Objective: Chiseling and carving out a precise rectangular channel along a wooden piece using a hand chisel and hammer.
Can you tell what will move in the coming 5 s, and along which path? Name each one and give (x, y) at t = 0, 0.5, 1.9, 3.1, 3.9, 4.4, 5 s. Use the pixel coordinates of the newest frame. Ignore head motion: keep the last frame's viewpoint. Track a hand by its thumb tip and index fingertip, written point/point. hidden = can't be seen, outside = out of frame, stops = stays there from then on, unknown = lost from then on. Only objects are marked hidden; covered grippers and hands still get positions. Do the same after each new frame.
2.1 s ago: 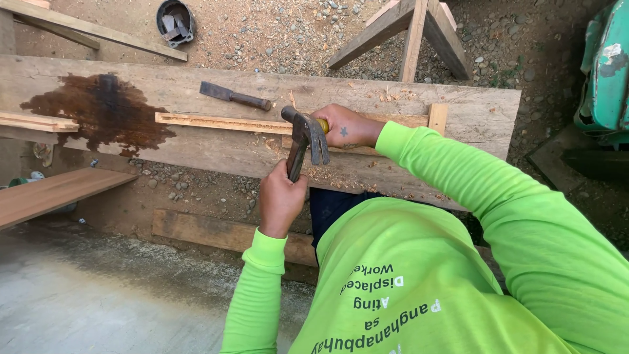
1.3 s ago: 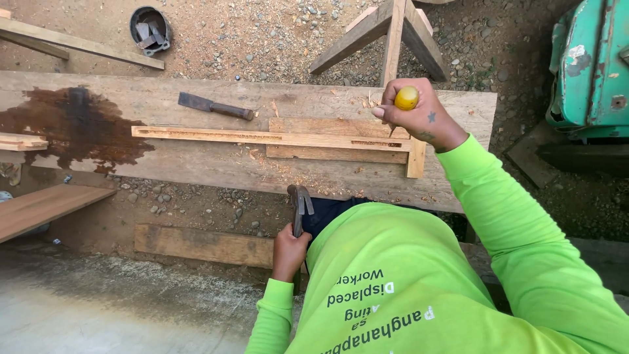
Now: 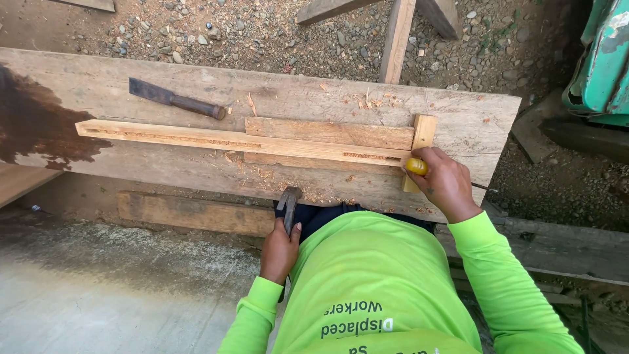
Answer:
metal claw hammer: (289, 214) (282, 214) (292, 208) (292, 208) (293, 209) (293, 208) (228, 187)
yellow-handled chisel: (418, 166) (413, 167) (331, 128) (311, 137) (310, 139) (303, 144) (299, 148)
long grooved wooden strip: (246, 143) (237, 148) (256, 164) stops
left hand: (299, 224)/(288, 228) (291, 226)/(279, 230) (298, 221)/(287, 222) (299, 221)/(288, 223) (300, 221)/(290, 226) (301, 221)/(290, 223) (249, 200)/(240, 197)
right hand: (407, 171)/(415, 155) (401, 172)/(411, 159) (311, 137)/(321, 139) (294, 149)/(311, 149) (296, 152)/(313, 150) (294, 159)/(311, 154) (292, 164)/(306, 159)

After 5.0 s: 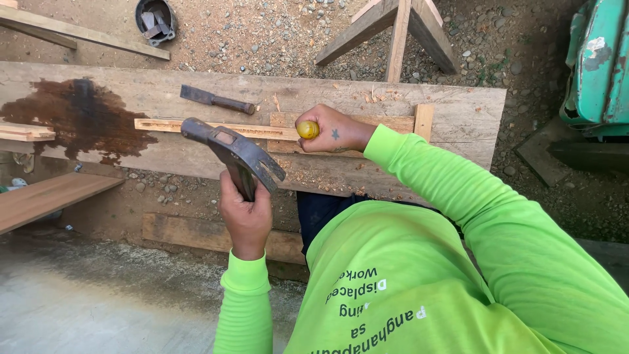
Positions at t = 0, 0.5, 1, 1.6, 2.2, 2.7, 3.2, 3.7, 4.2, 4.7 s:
metal claw hammer: (239, 165) (261, 164) (275, 158) (250, 164) (288, 153) (290, 147) (282, 156) (303, 203) (316, 202) (317, 203)
yellow-handled chisel: (308, 130) (306, 133) (304, 135) (299, 136) (305, 133) (310, 128) (301, 129) (338, 113) (331, 112) (326, 113)
left hand: (259, 178)/(251, 175) (280, 183)/(274, 176) (286, 184)/(279, 187) (274, 175)/(266, 170) (293, 183)/(283, 181) (295, 180)/(287, 178) (294, 184)/(289, 181) (311, 225)/(308, 219) (322, 227)/(318, 226) (322, 227)/(319, 226)
right hand: (301, 146)/(315, 140) (301, 151)/(308, 146) (302, 153)/(309, 147) (300, 154)/(304, 149) (299, 152)/(302, 147) (300, 149)/(301, 140) (297, 146)/(304, 140) (326, 133)/(342, 130) (313, 128)/(329, 126) (311, 124)/(329, 124)

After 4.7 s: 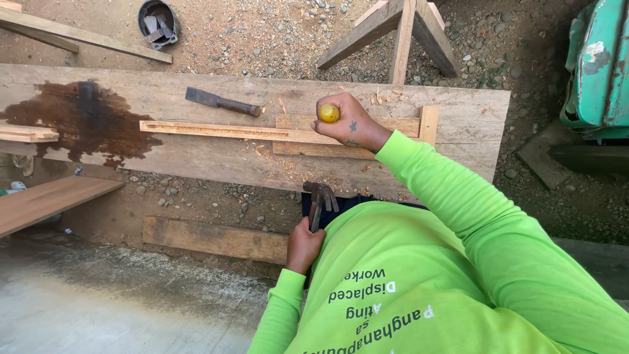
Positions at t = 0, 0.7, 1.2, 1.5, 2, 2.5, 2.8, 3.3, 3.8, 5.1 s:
metal claw hammer: (316, 206) (318, 205) (319, 205) (319, 206) (320, 205) (320, 205) (314, 200) (289, 137) (236, 140) (285, 137)
yellow-handled chisel: (328, 114) (315, 108) (306, 105) (306, 106) (306, 107) (307, 108) (305, 113) (310, 122) (305, 124) (312, 125)
left hand: (322, 230)/(319, 228) (322, 230)/(320, 227) (323, 230)/(320, 228) (323, 231)/(320, 228) (323, 230)/(319, 228) (323, 231)/(319, 229) (319, 225)/(317, 221) (292, 174)/(284, 172) (269, 164)/(261, 148) (290, 179)/(280, 174)
right hand: (313, 126)/(331, 126) (303, 120)/(315, 120) (294, 118)/(301, 117) (295, 120)/(302, 119) (295, 120)/(305, 119) (296, 122)/(306, 120) (295, 128)/(301, 124) (299, 137)/(304, 132) (297, 139)/(304, 134) (301, 141)/(302, 134)

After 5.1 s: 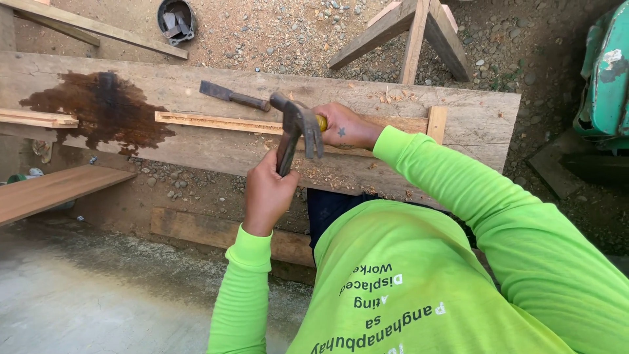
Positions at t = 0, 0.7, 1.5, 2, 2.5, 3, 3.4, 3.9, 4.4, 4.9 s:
metal claw hammer: (293, 133) (297, 139) (309, 215) (314, 210) (325, 195) (324, 195) (324, 194) (325, 194) (324, 194) (318, 188)
yellow-handled chisel: (320, 123) (352, 126) (396, 129) (406, 104) (358, 109) (350, 112) (346, 111) (346, 111) (347, 110) (340, 120)
left hand: (297, 175)/(288, 169) (297, 172)/(285, 169) (314, 236)/(313, 232) (321, 232)/(320, 227) (327, 219)/(323, 217) (328, 218)/(323, 218) (328, 218)/(324, 217) (328, 218)/(324, 217) (327, 217)/(323, 216) (322, 213)/(318, 212)
right hand: (309, 138)/(310, 131) (308, 144)/(311, 136) (372, 145)/(387, 142) (375, 119)/(393, 122) (335, 118)/(348, 123) (329, 121)/(344, 123) (326, 121)/(342, 123) (326, 121)/(343, 122) (327, 120)/(342, 122) (322, 130)/(340, 130)

